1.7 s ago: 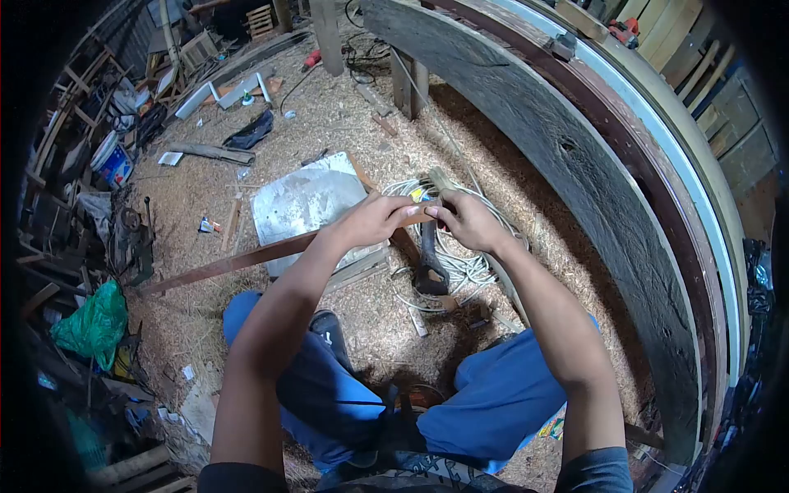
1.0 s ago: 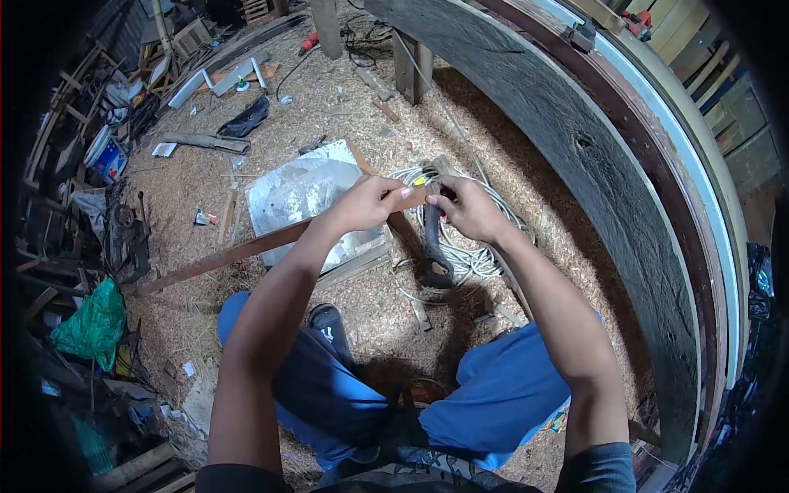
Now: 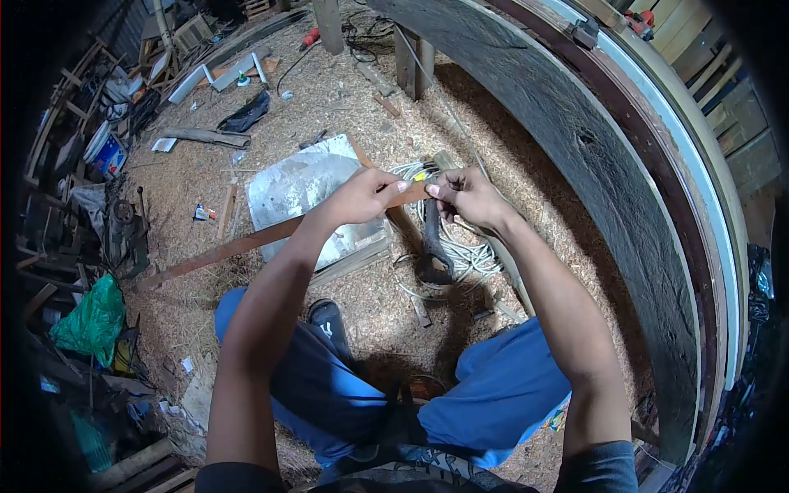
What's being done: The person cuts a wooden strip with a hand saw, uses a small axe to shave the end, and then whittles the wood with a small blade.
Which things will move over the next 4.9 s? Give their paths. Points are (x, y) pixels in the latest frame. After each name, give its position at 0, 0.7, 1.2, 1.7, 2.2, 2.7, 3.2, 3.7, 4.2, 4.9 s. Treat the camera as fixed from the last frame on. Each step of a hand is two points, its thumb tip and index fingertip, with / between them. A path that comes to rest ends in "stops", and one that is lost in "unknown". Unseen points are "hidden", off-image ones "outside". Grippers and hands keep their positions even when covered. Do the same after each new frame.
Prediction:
right hand: (428, 184)/(437, 200) (433, 190)/(428, 182) (432, 190)/(426, 180) (432, 193)/(426, 184) (433, 193)/(427, 182) (434, 183)/(428, 182) (429, 189)/(428, 187) (448, 174)/(440, 174) (434, 193)/(429, 196) (439, 194)/(439, 191)

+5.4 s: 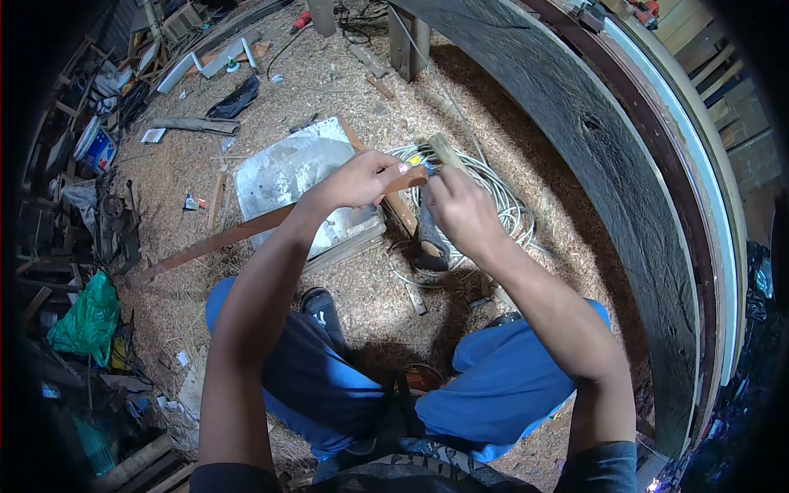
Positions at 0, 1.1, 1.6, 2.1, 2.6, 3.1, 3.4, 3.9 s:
long reddish-brown wooden strip: (282, 216) (281, 213) (279, 216) (267, 215) (269, 218) (270, 219) (256, 230) (242, 236)
left hand: (406, 164)/(408, 173) (409, 161)/(406, 173) (405, 160)/(407, 176) (393, 159)/(397, 174) (394, 162)/(395, 181) (394, 162)/(391, 185) (386, 170)/(386, 194) (359, 186)/(351, 207)
right hand: (439, 195)/(438, 185) (428, 175)/(430, 174) (430, 179)/(437, 178) (432, 174)/(433, 177) (432, 191)/(430, 184) (418, 186)/(415, 163) (421, 188)/(415, 170) (433, 176)/(425, 161)

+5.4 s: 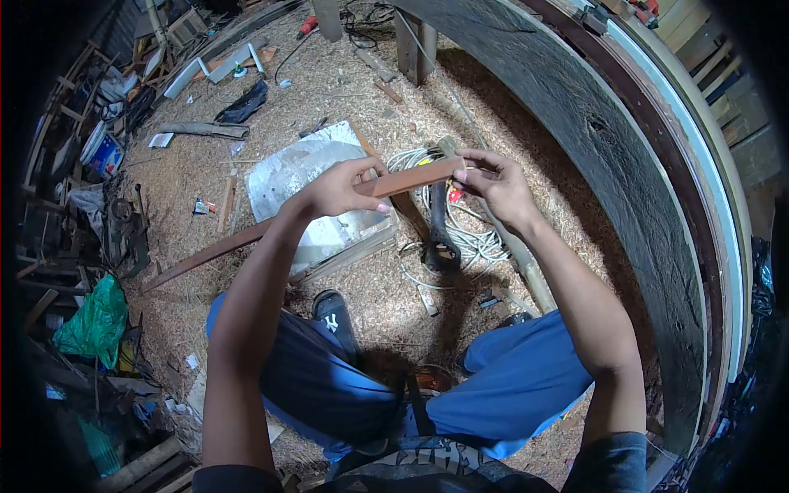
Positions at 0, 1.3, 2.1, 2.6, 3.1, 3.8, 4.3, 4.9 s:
long reddish-brown wooden strip: (268, 228) (377, 184) (376, 179) (384, 178) (381, 178) (384, 176) (382, 175) (378, 184)
left hand: (386, 206)/(385, 178) (377, 189)/(378, 181) (364, 192)/(364, 171) (357, 194)/(357, 170) (351, 191)/(353, 168) (361, 184)/(361, 171) (368, 183)/(366, 167) (383, 196)/(377, 175)
right hand: (462, 169)/(456, 151) (512, 147)/(499, 134) (516, 142)/(502, 132) (518, 136)/(503, 134) (513, 133)/(501, 135) (514, 135)/(501, 139) (520, 123)/(506, 131) (493, 144)/(489, 141)

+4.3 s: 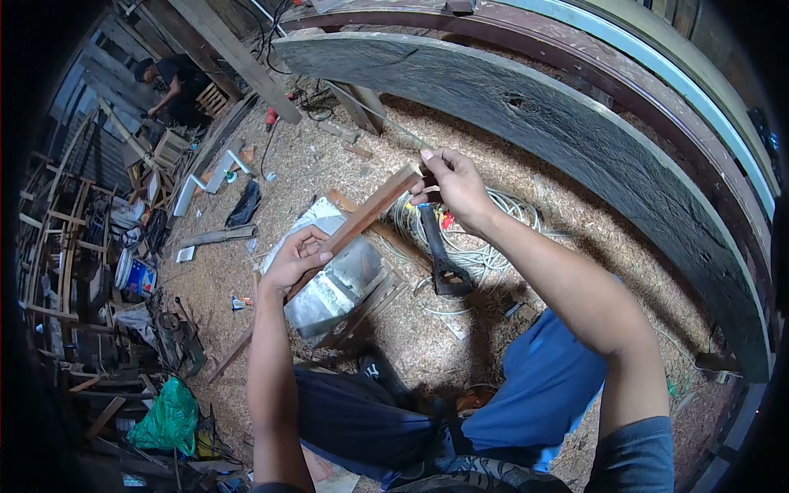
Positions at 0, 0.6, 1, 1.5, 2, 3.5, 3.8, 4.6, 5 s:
long reddish-brown wooden strip: (333, 245) (341, 250) (293, 304) (299, 304) (292, 312) (297, 307) stops
left hand: (331, 254)/(326, 241) (350, 258)/(342, 242) (357, 261)/(352, 259) (358, 261)/(350, 260) (338, 283)/(331, 276) (344, 276)/(331, 273) stops
right hand: (425, 147)/(420, 161) (416, 177)/(416, 174) (425, 191)/(421, 188) (417, 200)/(420, 195) (412, 210)/(417, 206) (359, 254)/(367, 204) (358, 253)/(369, 207) (363, 256)/(380, 233) (365, 256)/(381, 232)

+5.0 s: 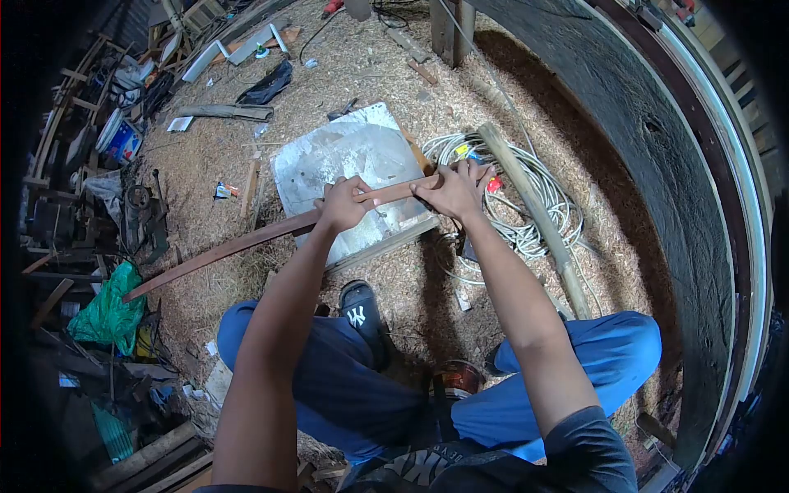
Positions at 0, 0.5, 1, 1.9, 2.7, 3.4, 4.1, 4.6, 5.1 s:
long reddish-brown wooden strip: (308, 218) (309, 218) (310, 218) (308, 216) (307, 216) (317, 215) (342, 219) (354, 215) (350, 217)
left hand: (376, 200)/(364, 191) (378, 200)/(365, 191) (374, 200)/(364, 189) (374, 200)/(367, 190) (374, 200)/(366, 189) (298, 209)/(279, 219) (282, 226)/(265, 238) stops
right hand: (417, 188)/(440, 168) (418, 187)/(440, 170) (419, 186)/(441, 168) (422, 187)/(444, 169) (419, 188)/(443, 169) (423, 187)/(445, 171) (484, 187)/(503, 173) stops

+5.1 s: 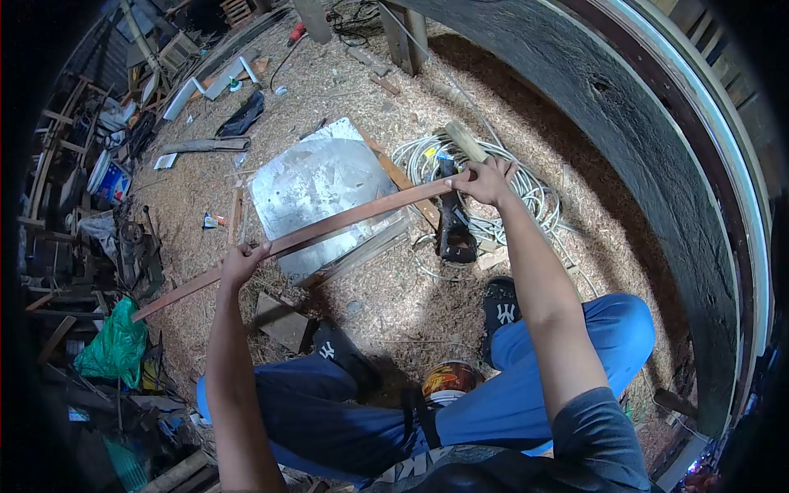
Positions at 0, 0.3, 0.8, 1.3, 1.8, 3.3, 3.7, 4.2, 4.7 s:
long reddish-brown wooden strip: (323, 227) (323, 227) (305, 244) (309, 237) (305, 236) (298, 244) stops
left hand: (268, 243)/(251, 261) (267, 243)/(251, 261) (236, 257)/(225, 270) (327, 238)/(306, 219) (328, 223)/(307, 211) (367, 202)/(355, 201) stops
right hand: (449, 183)/(466, 168) (448, 184)/(465, 168) (400, 195)/(418, 178) (381, 198)/(403, 176) (383, 199)/(404, 181) (386, 198)/(403, 181) (387, 199)/(403, 182) (387, 198)/(404, 180) (446, 205)/(456, 198)

